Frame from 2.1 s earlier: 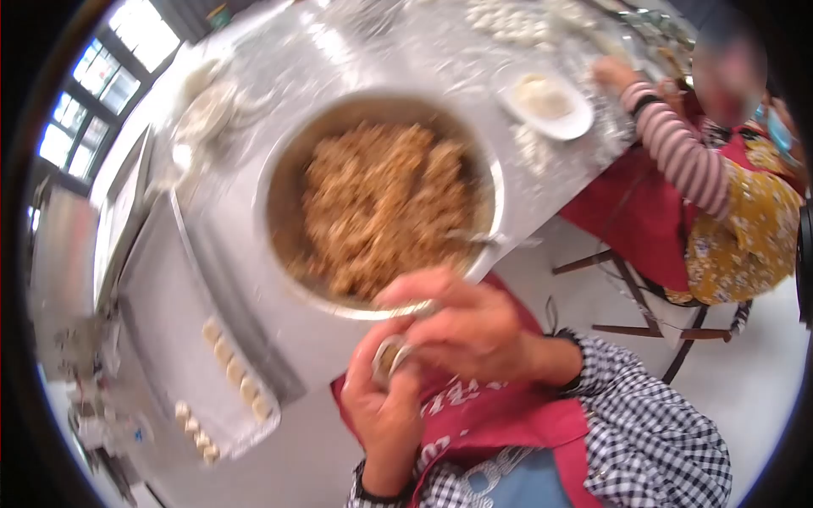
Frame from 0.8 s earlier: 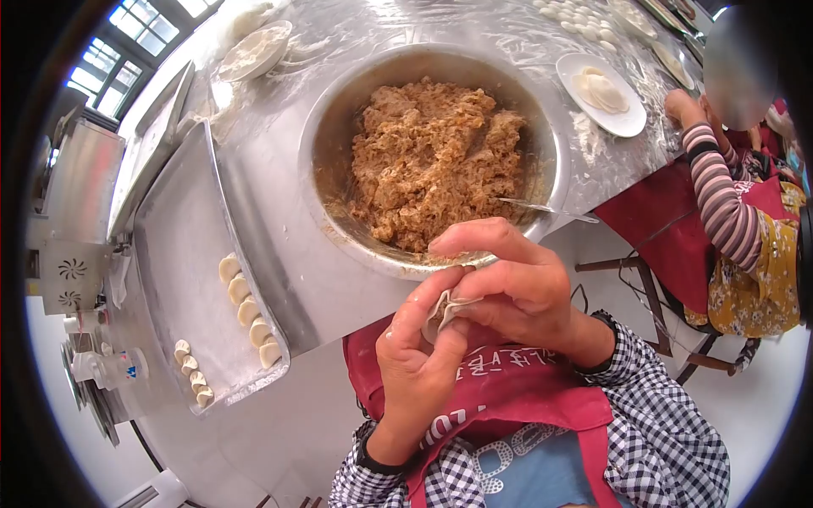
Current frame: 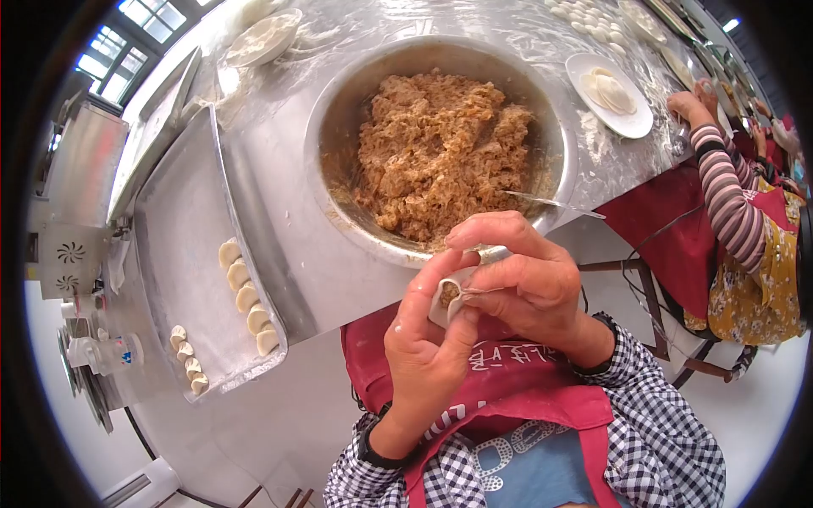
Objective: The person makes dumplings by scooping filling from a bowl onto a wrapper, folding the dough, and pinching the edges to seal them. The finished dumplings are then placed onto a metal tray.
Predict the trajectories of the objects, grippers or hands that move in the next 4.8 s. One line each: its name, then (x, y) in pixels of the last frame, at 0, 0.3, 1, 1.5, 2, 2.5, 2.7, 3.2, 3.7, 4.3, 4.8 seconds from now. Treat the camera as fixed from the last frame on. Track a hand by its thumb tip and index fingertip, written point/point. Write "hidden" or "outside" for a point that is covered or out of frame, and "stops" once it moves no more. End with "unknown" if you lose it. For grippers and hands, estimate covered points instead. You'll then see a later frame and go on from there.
pleated dumpling: (451, 297) (461, 295) (448, 291) (454, 298) (439, 302) (441, 315) (446, 308) (454, 308) (451, 307) (440, 301) (440, 294)
flat metal filling spatula: (554, 203) (554, 203) (554, 203) (554, 203) (554, 203) (546, 199) (569, 192) (547, 263) (543, 264) (490, 308) (532, 233)
left hand: (475, 304)/(453, 253) (467, 309)/(449, 261) (467, 300)/(448, 250) (470, 304)/(447, 252) (425, 310)/(433, 259) (444, 318)/(442, 280) (451, 310)/(449, 274) (459, 308)/(452, 273) (458, 308)/(447, 273) (444, 302)/(442, 271) (443, 297)/(445, 259)
right hand: (463, 298)/(474, 280) (463, 300)/(469, 280) (460, 291)/(467, 279) (463, 305)/(469, 290) (583, 230)/(620, 178) (543, 206)/(541, 194) (593, 193)/(591, 183) (594, 258)/(587, 237) (584, 262)/(580, 238) (555, 351)/(554, 333) (588, 290)/(603, 275)

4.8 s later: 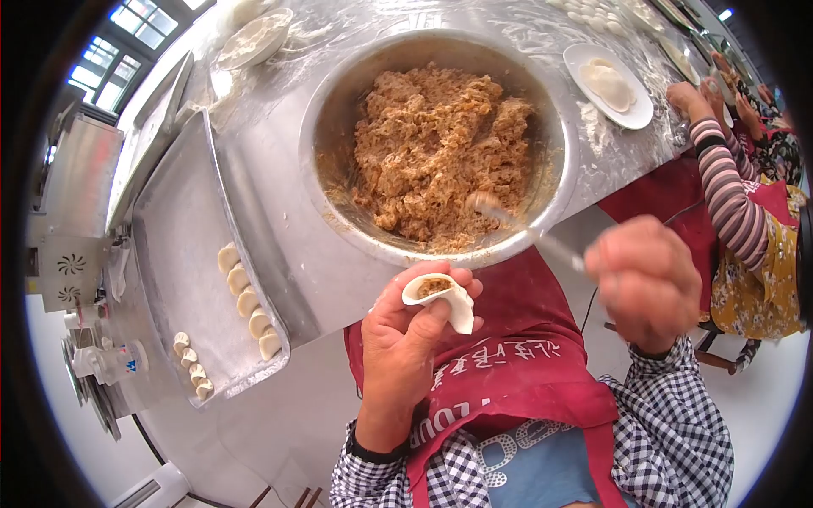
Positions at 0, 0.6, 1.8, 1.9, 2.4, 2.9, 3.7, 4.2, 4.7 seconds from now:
pleated dumpling: (441, 297) (459, 285) (454, 294) (464, 293) (460, 286) (461, 292) (457, 281) (466, 298) (480, 294)
flat metal filling spatula: (533, 235) (556, 202) stops
left hand: (444, 300)/(445, 261) (458, 292)/(454, 251) (468, 297)/(456, 247) (470, 299)/(452, 246) (453, 295)/(442, 250) (456, 299)/(432, 237) (434, 285)/(455, 243) (441, 290)/(461, 258) (423, 293)/(466, 264)
right hand: (592, 292)/(608, 278) (529, 325)/(549, 277) (463, 300)/(476, 278) (462, 303)/(475, 282) (462, 289)/(472, 268) (462, 292)/(463, 276) (465, 286)/(466, 269) (462, 310)/(465, 285) (467, 309)/(472, 287)

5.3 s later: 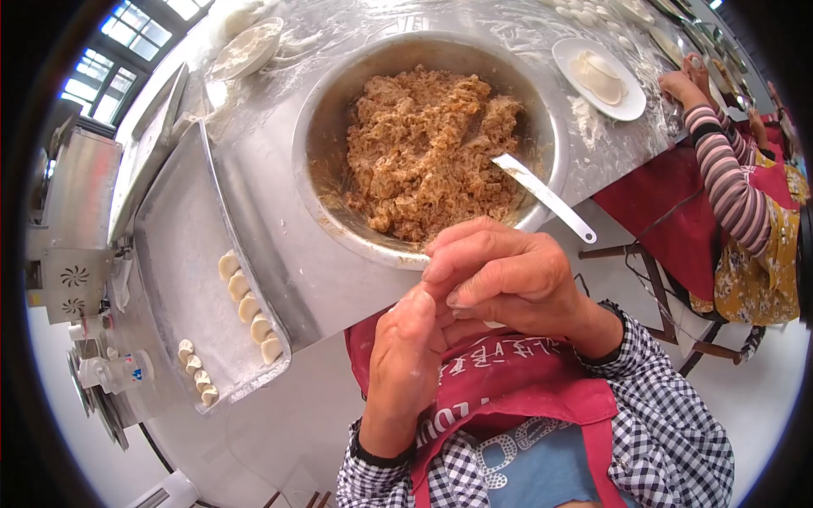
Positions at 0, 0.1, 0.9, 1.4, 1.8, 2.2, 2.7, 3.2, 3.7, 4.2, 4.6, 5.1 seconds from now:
pleated dumpling: (467, 309) (467, 307) (465, 298) (455, 284) (454, 293) (450, 290) (433, 305) (431, 304) (432, 307) (439, 304) (452, 302) (445, 313)
right hand: (459, 321)/(464, 302) (455, 323)/(460, 304) (455, 300)/(453, 286) (456, 305)/(453, 292) (446, 293)/(450, 276) (441, 297)/(441, 254) (445, 311)/(432, 262) (434, 303)/(430, 276) (434, 314)/(438, 289) (442, 319)/(455, 306) (453, 324)/(461, 312) (448, 339)/(449, 319)

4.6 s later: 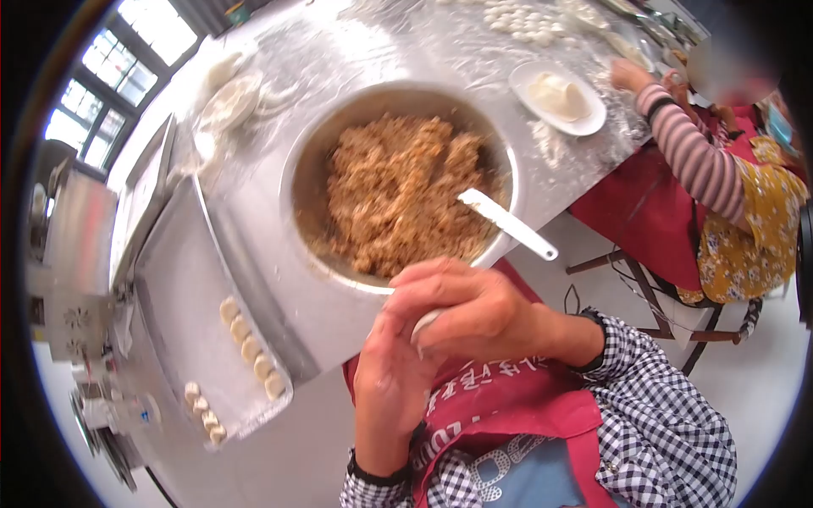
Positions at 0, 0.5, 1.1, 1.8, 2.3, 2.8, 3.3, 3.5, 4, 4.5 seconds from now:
pleated dumpling: (427, 326) (416, 338) (425, 333) (427, 337) (415, 328) (404, 326) (399, 325) (395, 336) (394, 335) (336, 351)
left hand: (368, 313)/(416, 284) (382, 316)/(430, 284) (388, 319)/(441, 297) (375, 316)/(432, 292) (375, 312)/(427, 288) (369, 312)/(412, 282) (365, 315)/(406, 287) (362, 315)/(394, 285) (360, 313)/(402, 284) (358, 347)/(347, 305)
right hand: (430, 345)/(435, 333) (429, 359)/(426, 341) (434, 346)/(429, 335) (429, 352)/(412, 329) (426, 341)/(419, 330) (415, 341)/(410, 318) (398, 330)/(393, 299) (408, 345)/(397, 310) (401, 345)/(393, 305) (395, 351)/(388, 305)

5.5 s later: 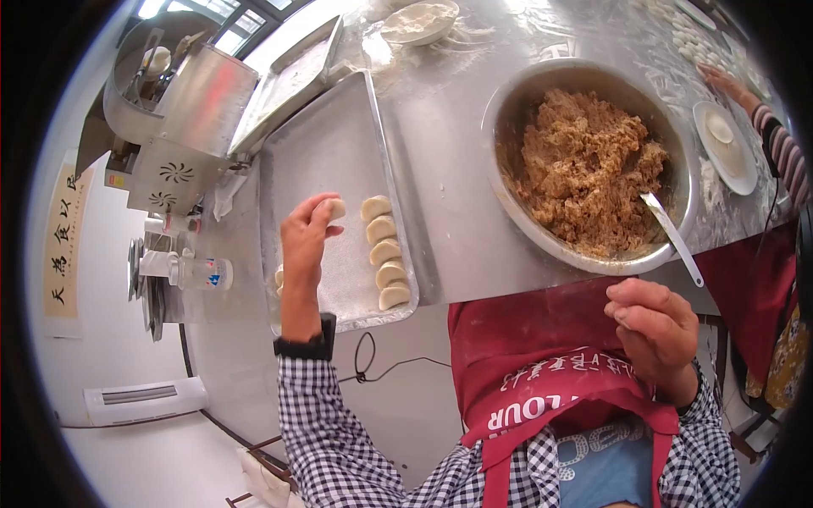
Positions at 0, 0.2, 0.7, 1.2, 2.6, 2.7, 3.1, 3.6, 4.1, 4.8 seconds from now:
pleated dumpling: (333, 208) (353, 186) (370, 183) (386, 186) stops
round dough wrapper: hidden (720, 127) (720, 127) (720, 127) (715, 129) (716, 125) (706, 110) (666, 147) (707, 143) (580, 247)
left hand: (328, 203)/(334, 196) (352, 180)/(355, 175) (372, 183)/(377, 173) (371, 193)/(371, 182) (445, 309)/(449, 292) (447, 307)/(451, 291) (562, 293)/(563, 270) (551, 296)/(560, 280) (592, 277)/(603, 262) (563, 219)/(591, 205)
right hand: (615, 317)/(623, 310) (619, 326)/(627, 322) (654, 337)/(663, 338) (754, 198)/(755, 185) (724, 126)/(725, 128) (724, 118)/(725, 120) (708, 105)/(704, 102) (672, 145)/(673, 141) (718, 134)/(715, 133) (701, 300)/(716, 251)

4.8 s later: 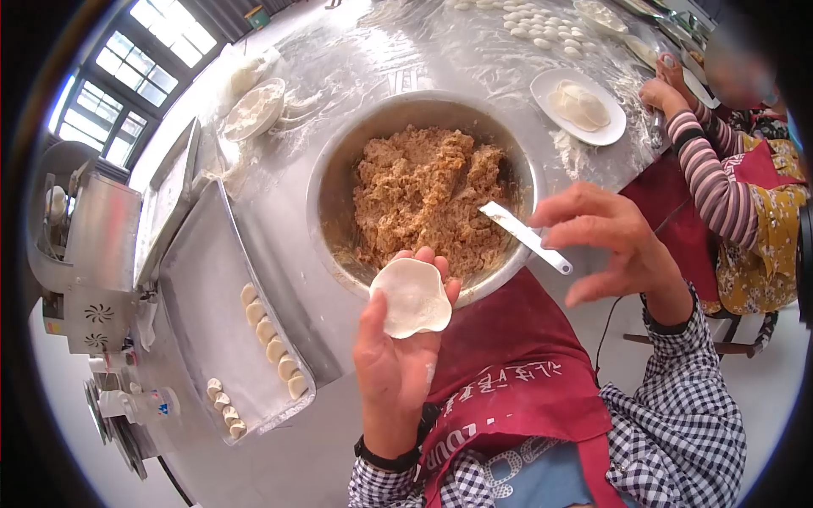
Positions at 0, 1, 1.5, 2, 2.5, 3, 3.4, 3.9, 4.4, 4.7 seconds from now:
flat metal filling spatula: (527, 236) (496, 216) (499, 243) (496, 244) (459, 331) (478, 332) (481, 319) (492, 307) (485, 319) (488, 304)
round dough wrapper: (412, 297) (414, 345) (420, 339) (428, 336) (420, 339) (423, 335) (427, 346) (420, 346) stops
left hand: (369, 288)/(405, 255) (407, 344)/(404, 327) (404, 332)/(410, 315) (407, 326)/(411, 306) (388, 334)/(412, 312) (384, 330)/(409, 310) (387, 335)/(414, 322) (379, 335)/(402, 321) (387, 333)/(411, 320) (380, 333)/(404, 318)
right hand: (564, 294)/(556, 241) (499, 218)/(496, 205) (499, 251)/(493, 242) (502, 237)/(494, 235) (495, 344)/(487, 335) (509, 333)/(504, 326) (489, 309)/(478, 306) (508, 291)/(497, 285) (491, 314)/(484, 308) (502, 287)/(491, 284)

